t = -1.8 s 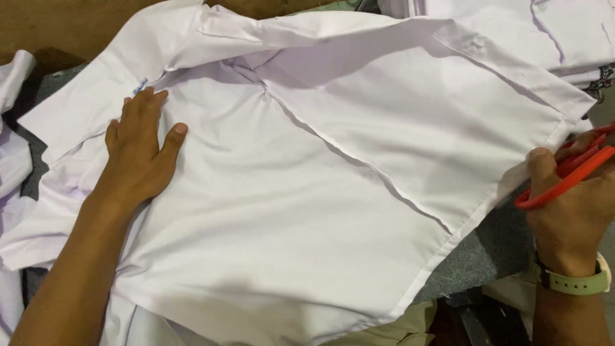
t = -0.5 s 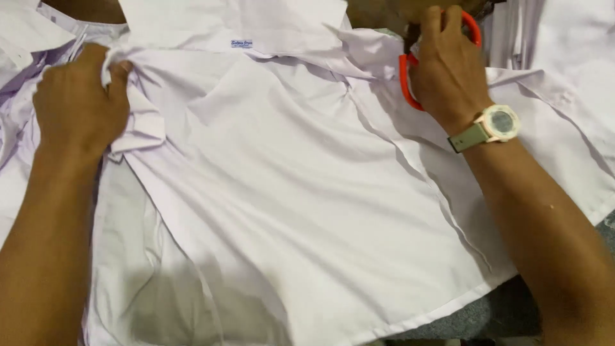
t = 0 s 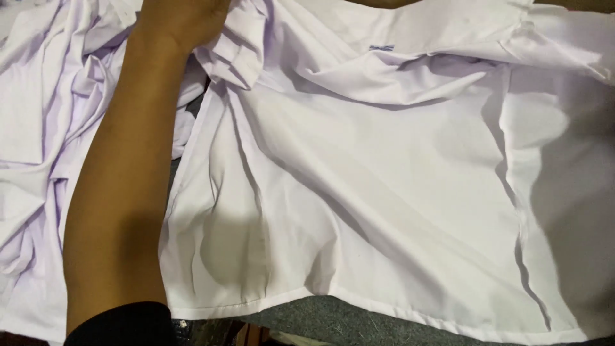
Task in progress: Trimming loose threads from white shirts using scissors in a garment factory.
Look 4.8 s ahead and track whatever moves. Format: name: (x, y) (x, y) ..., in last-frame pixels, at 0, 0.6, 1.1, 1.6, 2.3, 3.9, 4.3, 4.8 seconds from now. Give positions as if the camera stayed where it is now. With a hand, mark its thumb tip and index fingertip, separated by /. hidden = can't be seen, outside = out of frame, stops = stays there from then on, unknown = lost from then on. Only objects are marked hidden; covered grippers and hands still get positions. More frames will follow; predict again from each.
red-handled scissors: (533, 78) (547, 102) (534, 203) (522, 309) (545, 253) stops
unfolded white shirt with blue label: (367, 173) (384, 171) (374, 162) (347, 162) (415, 140) stops

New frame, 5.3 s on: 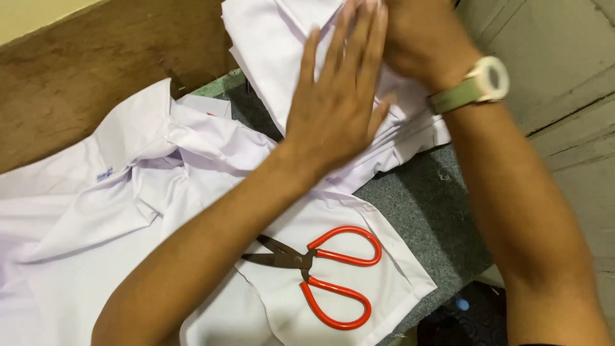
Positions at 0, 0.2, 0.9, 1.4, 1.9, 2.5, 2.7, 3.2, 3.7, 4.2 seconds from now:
red-handled scissors: (306, 261) (306, 261) (306, 261) (300, 266) (317, 257) (338, 267) (349, 304) (338, 312) (336, 306) (328, 307)
unfolded white shirt with blue label: (130, 250) (130, 250) (130, 250) (130, 250) (141, 305) (131, 290) (126, 283) (124, 286) (129, 283) (130, 282)
left hand: (396, 97)/(382, 17) (389, 139)/(383, 71) (262, 163)/(253, 109) (139, 301)/(122, 264) (77, 275)/(55, 235) (247, 303)/(250, 289) (246, 293)/(250, 292) (231, 286)/(237, 282) (223, 282)/(231, 283) (229, 282)/(236, 283)
right hand: (344, 17)/(347, 8) (334, 28)/outside (378, 116)/(379, 87) (320, 299)/(297, 259) (334, 290)/(321, 251) (355, 309)/(339, 264) (372, 338)/(348, 289) (354, 338)/(339, 297) (352, 331)/(336, 292) (345, 323)/(327, 292)

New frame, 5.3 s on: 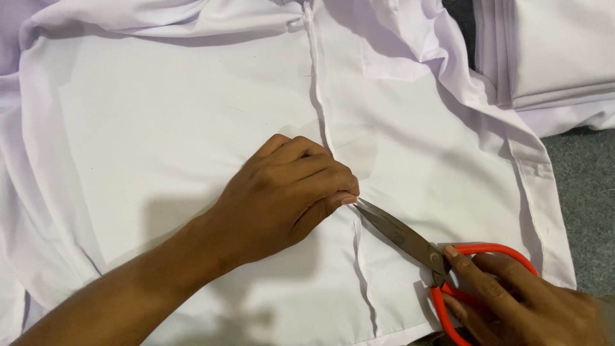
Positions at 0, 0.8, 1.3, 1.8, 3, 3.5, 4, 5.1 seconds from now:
red-handled scissors: (440, 263) (427, 255) (481, 230) (474, 226) (458, 256) (467, 260) (468, 258) (457, 261)
left hand: (347, 190)/(349, 198) (348, 188)/(347, 194) (378, 295)/(388, 293) (370, 318)/(360, 307) (337, 204)/(343, 212) (344, 198)/(350, 206) (334, 189)/(346, 209) (336, 205)/(352, 207)
right hand: (449, 282)/(454, 246) (442, 274)/(442, 243) (466, 262)/(491, 216) (466, 260)/(491, 217) (461, 288)/(472, 241) (468, 298)/(483, 247) (465, 295)/(489, 246) (457, 298)/(473, 250)

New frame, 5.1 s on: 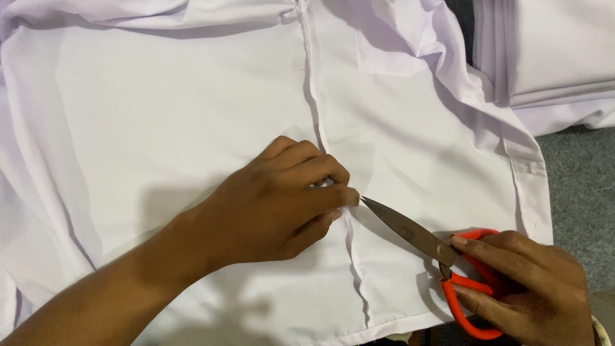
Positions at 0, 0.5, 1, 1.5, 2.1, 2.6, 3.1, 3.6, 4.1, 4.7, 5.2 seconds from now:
red-handled scissors: (448, 256) (451, 253) (445, 256) (444, 254) (439, 258) (474, 258) (477, 261) (523, 302) (523, 302) (523, 302) (438, 274)
unfolded white shirt with blue label: (207, 135) (206, 135) (205, 134) (206, 137) (207, 135) (207, 133) (207, 141) (211, 150) (204, 149) (209, 137) (230, 133)
left hand: (328, 203)/(344, 204) (334, 200)/(343, 209) (333, 194)/(336, 203) (332, 189)/(339, 199) (328, 183)/(336, 196) outside outside outside (372, 340)/outside (485, 202)/(495, 189) (517, 178)/(513, 184)
right hand: (447, 292)/(464, 245) (452, 291)/(468, 243) (449, 292)/(463, 246) (449, 287)/(458, 238) (451, 291)/(457, 249) (462, 281)/(481, 238) (452, 277)/(466, 234) (491, 293)/(509, 255) (531, 174)/(522, 179) (523, 191)/(535, 182) (421, 332)/(437, 288)

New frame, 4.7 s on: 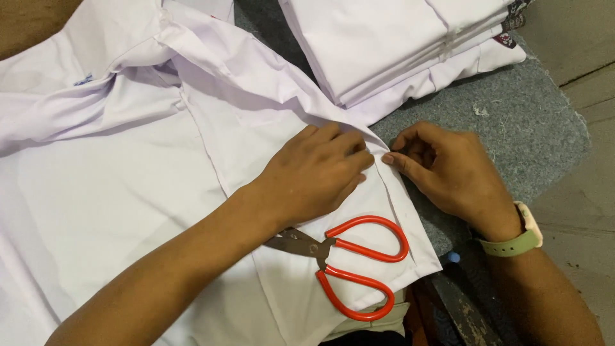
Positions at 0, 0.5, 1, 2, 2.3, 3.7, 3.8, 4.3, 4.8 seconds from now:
red-handled scissors: (322, 251) (321, 250) (337, 262) (506, 253) (380, 167) (290, 128) (287, 134) (286, 140) (281, 145)
unfolded white shirt with blue label: (139, 197) (152, 190) (156, 192) (128, 217) (128, 217) (118, 185) (118, 177) (123, 176) (119, 172)
left hand: (359, 178)/(362, 166) (364, 153)/(364, 158) (353, 123)/(355, 131) (321, 275)/(339, 263) (203, 222)/(205, 189) (152, 104)/(163, 101) (146, 98)/(159, 101) (158, 90)/(166, 82) (154, 90)/(162, 77)
right hand: (389, 161)/(396, 151) (352, 303)/(349, 259) (374, 294)/(374, 269) (473, 203)/(460, 198) (407, 261)/(370, 160) (304, 160)/(294, 118) (306, 168)/(294, 122) (307, 173)/(290, 126) (304, 175)/(282, 130)

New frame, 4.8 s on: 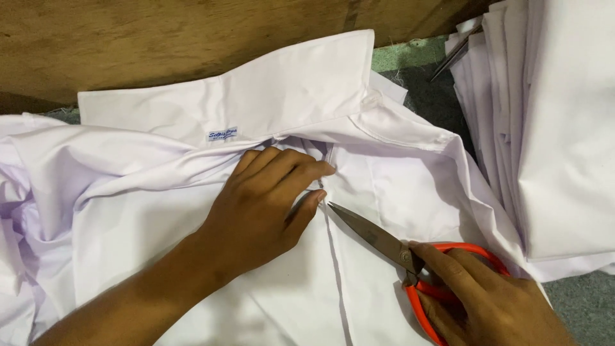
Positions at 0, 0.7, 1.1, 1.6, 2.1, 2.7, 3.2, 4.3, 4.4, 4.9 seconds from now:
red-handled scissors: (410, 259) (414, 255) (412, 252) (418, 249) (421, 252) (427, 253) (421, 255) (434, 283) (436, 286) (436, 289)
unfolded white shirt with blue label: (250, 274) (251, 274) (251, 271) (254, 270) (253, 271) (257, 268) (258, 268) (259, 266) (261, 267) (259, 271)
left hand: (317, 189)/(328, 174) (304, 185)/(331, 169) (302, 188)/(338, 168) (308, 191)/(320, 168) (308, 188)/(338, 152) (322, 195)/(339, 174) (320, 188)/(324, 182) (309, 188)/(319, 193) (306, 193)/(321, 196) (324, 218)/(332, 197)
right hand: (426, 301)/(417, 243) (428, 285)/(432, 236) (431, 275)/(432, 231) (432, 273)/(434, 227) (434, 271)/(436, 231) (445, 266)/(443, 230) (442, 267)/(435, 234) (459, 308)/(436, 264) (455, 311)/(432, 265) (464, 319)/(438, 267)

